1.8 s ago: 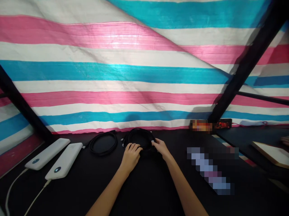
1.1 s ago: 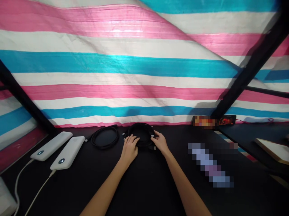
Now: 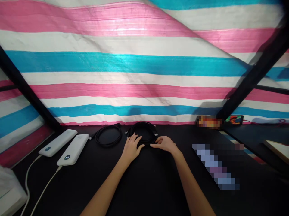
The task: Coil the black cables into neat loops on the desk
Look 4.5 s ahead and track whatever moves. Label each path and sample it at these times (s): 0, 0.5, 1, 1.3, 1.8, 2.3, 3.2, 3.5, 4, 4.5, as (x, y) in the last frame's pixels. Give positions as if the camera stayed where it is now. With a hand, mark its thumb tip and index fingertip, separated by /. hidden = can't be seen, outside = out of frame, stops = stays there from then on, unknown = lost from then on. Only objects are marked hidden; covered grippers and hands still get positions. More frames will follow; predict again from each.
black coiled cable: (108, 136) (108, 136) (108, 136) (108, 136) (108, 136) (108, 136) (108, 134) (107, 133) (103, 126) (104, 128)
left hand: (143, 144)/(142, 137) (144, 144)/(143, 137) (138, 143)/(147, 139) (143, 144)/(147, 140) (144, 145)/(146, 140) (143, 144)/(146, 139) (121, 137)/(118, 139) (119, 132)/(117, 135) (107, 130)/(108, 129) (113, 132)/(114, 132)
right hand: (151, 145)/(156, 144) (153, 146)/(156, 142) (156, 141)/(158, 141) (156, 140)/(158, 140) (156, 144)/(156, 142) (155, 142)/(158, 139) (161, 129)/(164, 133) (162, 129)/(165, 133) (162, 130)/(163, 132) (162, 133)/(162, 132)

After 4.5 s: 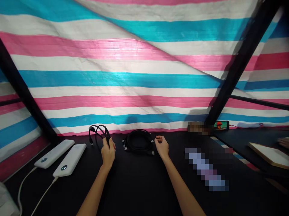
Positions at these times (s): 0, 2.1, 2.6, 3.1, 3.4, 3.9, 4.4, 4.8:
black coiled cable: (102, 136) hidden (111, 136) (111, 136) (108, 133) (114, 135) (130, 139) (133, 133)
right hand: (156, 139)/(157, 138) (157, 141)/(156, 140) (158, 141)/(157, 140) (157, 141)/(156, 140) (157, 140)/(157, 139) (154, 134)/(154, 134) (139, 144)/(133, 136) (133, 137)/(128, 130)

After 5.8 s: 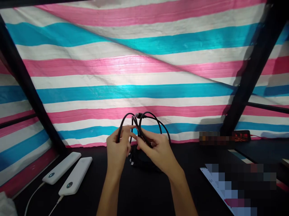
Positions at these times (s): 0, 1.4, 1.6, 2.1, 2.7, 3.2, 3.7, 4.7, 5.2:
black coiled cable: (144, 127) (101, 150) (99, 145) (117, 144) (100, 145) (114, 145) (127, 138) (130, 136) (113, 151)
left hand: (128, 125)/(132, 125) (73, 130)/(70, 130) (78, 129)/(76, 128) (99, 126)/(93, 119) (107, 127)/(101, 116) (101, 127)/(101, 122) (96, 130)/(95, 124) (90, 129)/(98, 125) (110, 138)/(120, 136)
right hand: (137, 137)/(133, 138) (146, 147)/(138, 147) (139, 143)/(136, 132) (145, 128)/(144, 136) (137, 144)/(140, 132) (139, 130)/(136, 132) (167, 121)/(164, 121) (178, 121)/(176, 118) (135, 134)/(133, 134)

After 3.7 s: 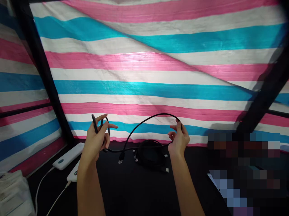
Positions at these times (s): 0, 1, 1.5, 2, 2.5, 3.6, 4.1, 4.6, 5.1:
black coiled cable: (138, 133) (142, 131) (125, 143) (137, 135) (138, 136) (135, 137) (138, 141) (141, 136) (137, 141)
left hand: (110, 121)/(108, 116) (105, 119)/(111, 117) (125, 130)/(132, 130) (141, 134)/(143, 131) (135, 127)/(134, 134) (120, 121)/(122, 132) (131, 137)/(129, 140) (130, 126)/(131, 136) (125, 123)/(117, 142)
right hand: (180, 120)/(176, 121) (193, 121)/(190, 118) (149, 129)/(145, 129) (144, 131)/(146, 123) (147, 132)/(146, 127) (146, 135)/(147, 141) (149, 137)/(146, 130) (158, 134)/(155, 127) (147, 138)/(142, 133)

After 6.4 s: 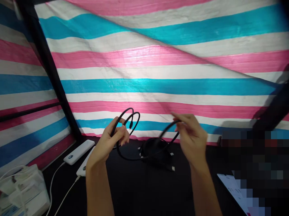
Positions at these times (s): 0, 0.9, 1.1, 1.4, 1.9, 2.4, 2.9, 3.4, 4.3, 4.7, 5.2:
black coiled cable: (138, 137) (157, 119) (150, 119) (151, 128) (158, 124) (157, 124) (156, 124) (151, 118) (147, 132) (148, 134) (166, 134)
left hand: (126, 125)/(127, 125) (143, 118)/(142, 123) (137, 115)/(132, 132) (143, 119)/(138, 133) (144, 120)/(131, 119) (135, 121)/(113, 121) (127, 118)/(111, 116) (135, 114)/(136, 122) (141, 129)/(139, 135) (148, 135)/(150, 139) (155, 125)/(150, 137)
right hand: (178, 121)/(172, 113) (173, 120)/(177, 137) (165, 120)/(167, 131) (156, 127)/(160, 133) (171, 127)/(172, 144) (179, 127)/(177, 147) (178, 131)/(173, 151) (168, 123)/(166, 141) (150, 130)/(147, 127) (145, 134)/(144, 125) (175, 124)/(179, 122)

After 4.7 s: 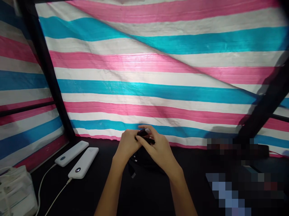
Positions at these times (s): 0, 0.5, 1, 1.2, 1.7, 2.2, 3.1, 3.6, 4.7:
black coiled cable: (143, 137) (161, 137) (154, 150) (154, 150) (155, 153) (152, 152) (150, 152) (152, 153) (152, 155)
left hand: (143, 138)/(144, 142) (150, 128)/(145, 140) (152, 145)/(148, 148) (147, 146)/(146, 144) (148, 144)/(148, 141) (163, 154)/(162, 153) (165, 150)/(165, 150) (150, 146)/(150, 140) (146, 157)/(147, 156)
right hand: (139, 137)/(140, 128) (168, 128)/(172, 127) (162, 145)/(163, 149) (161, 147)/(164, 153) (161, 148)/(160, 151) (162, 150)/(161, 147) (164, 150)/(162, 145) (159, 149)/(159, 144) (169, 153)/(167, 157)

